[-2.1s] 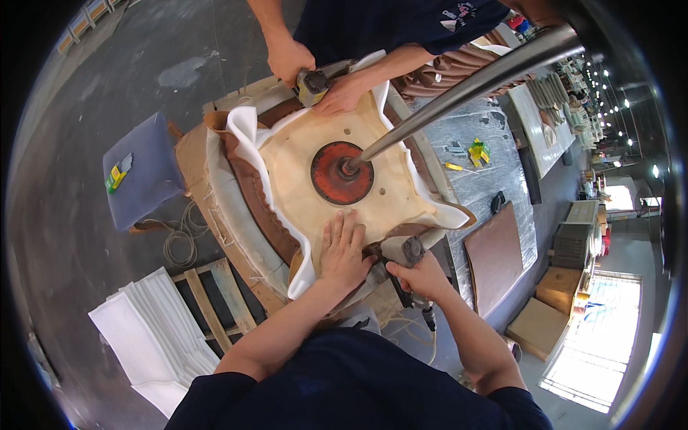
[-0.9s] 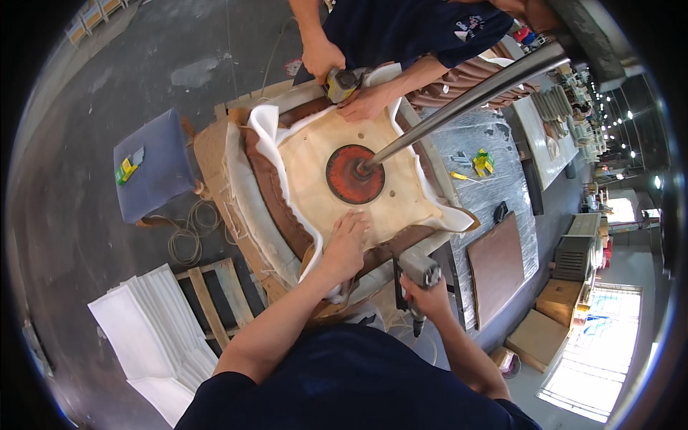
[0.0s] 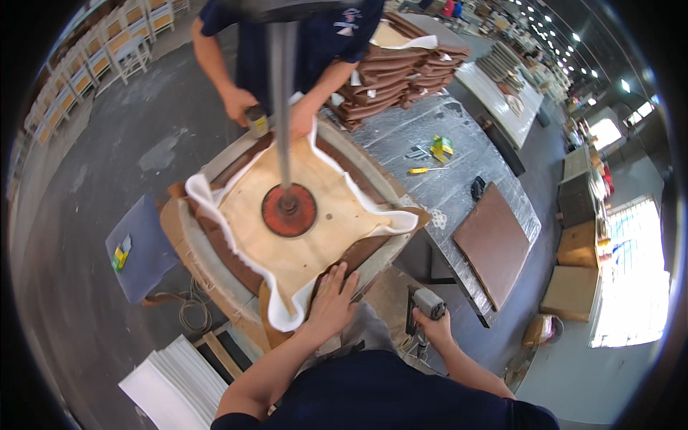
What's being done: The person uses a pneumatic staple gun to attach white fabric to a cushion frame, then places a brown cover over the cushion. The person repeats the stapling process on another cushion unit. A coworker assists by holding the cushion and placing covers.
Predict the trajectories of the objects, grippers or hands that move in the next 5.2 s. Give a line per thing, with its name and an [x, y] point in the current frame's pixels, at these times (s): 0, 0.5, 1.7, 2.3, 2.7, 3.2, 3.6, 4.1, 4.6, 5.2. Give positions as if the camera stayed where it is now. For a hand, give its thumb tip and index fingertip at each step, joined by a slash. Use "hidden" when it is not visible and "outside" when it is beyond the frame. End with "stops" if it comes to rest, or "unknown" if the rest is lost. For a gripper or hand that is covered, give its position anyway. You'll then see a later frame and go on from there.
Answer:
grey pneumatic staple gun: [426, 306] [448, 233] [443, 215] stops
brown leather cover with tan backing: [491, 244] [491, 244] [491, 244] [491, 244] [491, 244] [491, 244] [491, 244] [490, 239] [501, 254] [540, 219]
brown seat cushion with plywood base: [292, 217] [344, 188] [345, 173] [339, 186] [340, 194] [388, 178] [373, 182] [348, 150] stops
padded square seat mold on wooden base: [288, 231] [310, 224] [305, 211] [307, 212] [305, 213] [328, 212] [318, 210] [289, 212] [313, 224] [310, 218]
left hand: [355, 304]/[354, 270] [342, 284]/[327, 269] [342, 283]/[328, 264] [344, 277]/[331, 261] [343, 276]/[332, 261] [385, 271]/[387, 255] [376, 284]/[366, 259] [378, 285]/[356, 263] [399, 285]/[381, 257] [409, 235]/[397, 211]
right hand: [414, 309]/[417, 307] [442, 222]/[444, 226] [444, 206]/[446, 208] [437, 270]/[436, 272] [421, 255]/[420, 255] [440, 263]/[440, 264] [472, 231]/[472, 235] [470, 216]/[470, 221] [510, 232]/[510, 238] [575, 201]/[577, 200]

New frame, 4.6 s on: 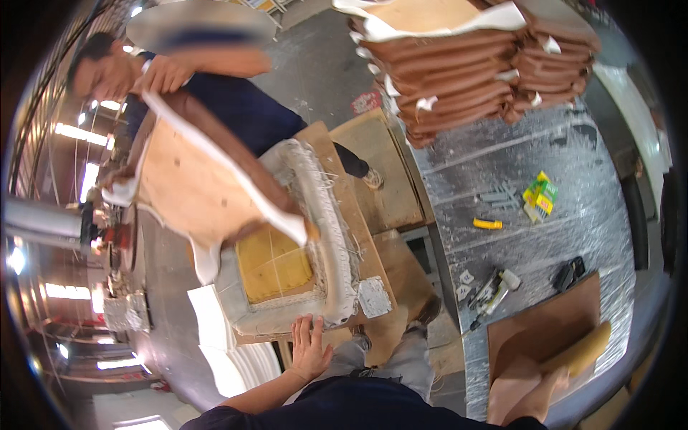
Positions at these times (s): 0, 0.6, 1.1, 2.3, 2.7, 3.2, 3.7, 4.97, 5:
brown leather cover with tan backing: [548, 371] [575, 399] [496, 295] [313, 352] [306, 348] [309, 341] [300, 344] [313, 337] [315, 339]
padded square seat mold on wooden base: [282, 258] [254, 259] [250, 257] [235, 282] stops
left hand: [331, 347]/[318, 316] [356, 314]/[351, 285] [349, 321]/[348, 296] [312, 350]/[316, 326] [302, 340]/[313, 324] [294, 330]/[317, 308] [290, 332]/[306, 322] [301, 341]/[316, 335] [301, 334]/[317, 329]

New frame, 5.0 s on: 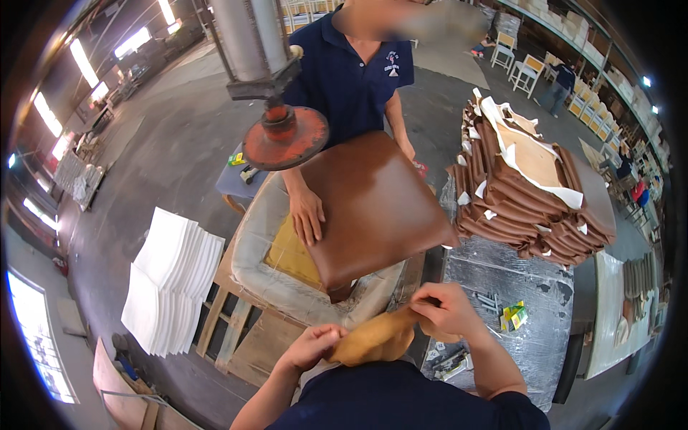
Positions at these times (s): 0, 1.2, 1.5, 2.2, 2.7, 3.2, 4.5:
brown leather cover with tan backing: [376, 338] [348, 389] [335, 410] [221, 392] [206, 360] [261, 285] [321, 240]
padded square seat mold on wooden base: [301, 252] [307, 240] [304, 242] [302, 242] [244, 266] [244, 266] hidden
left hand: [341, 329]/[350, 330] [337, 332]/[345, 307] [303, 324]/[313, 304] [276, 301]/[284, 290] [151, 327]/[170, 312] [190, 224]/[199, 223] [236, 253]/[239, 254]

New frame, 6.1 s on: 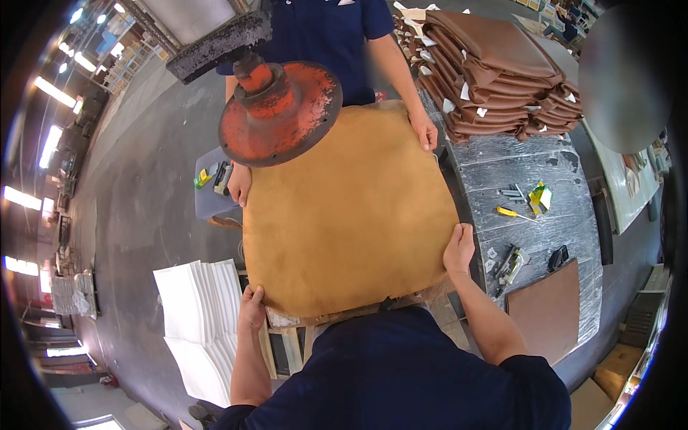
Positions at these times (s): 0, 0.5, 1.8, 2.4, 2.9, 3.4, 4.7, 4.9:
brown leather cover with tan backing: [346, 215] [335, 213] [306, 210] hidden hidden hidden hidden [299, 221]
plywood seat board with white foam sheet: hidden hidden hidden [189, 302] [187, 303] [184, 301] [163, 298] [175, 299]
left hand: [261, 280]/[263, 274] [263, 280]/[267, 275] [231, 356]/[231, 356] [209, 320]/[197, 310] [203, 324]/[196, 310] [203, 322]/[192, 306] [140, 307]/[139, 303] [141, 303]/[142, 302]
right hand: [458, 223]/[456, 225] [462, 218]/[464, 216] [319, 300]/[317, 286] unknown

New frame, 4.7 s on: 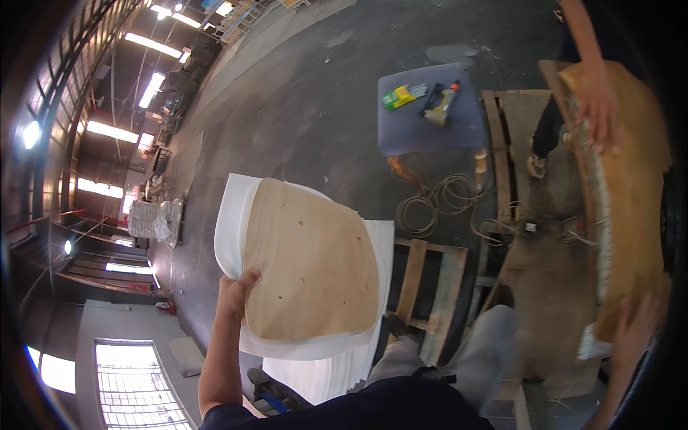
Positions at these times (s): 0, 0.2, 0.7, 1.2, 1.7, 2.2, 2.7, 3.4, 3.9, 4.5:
plywood seat board with white foam sheet: [306, 263] [348, 276] [315, 294] [335, 361] [361, 372] outside [660, 224] hidden hidden [661, 189]
left hand: [257, 272]/[253, 262] [273, 274]/[269, 267] [149, 396]/[176, 365] outside/[286, 425] outside/[324, 423] outside [600, 392]/[589, 270] unknown

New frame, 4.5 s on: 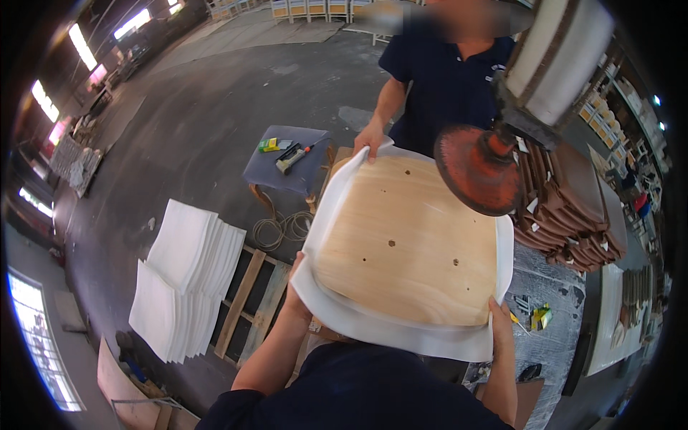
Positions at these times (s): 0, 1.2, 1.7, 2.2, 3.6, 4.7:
left hand: [300, 250]/[327, 248] [319, 267]/[313, 246] [374, 330]/[387, 315] [384, 318]/[391, 306] [312, 245]/[313, 252] [309, 245]/[307, 247]
right hand: [491, 297]/[487, 290] [466, 292]/[478, 287] [467, 288]/[478, 288] [468, 286]/[478, 290] [479, 287]/[478, 302] [479, 291]/[479, 301]

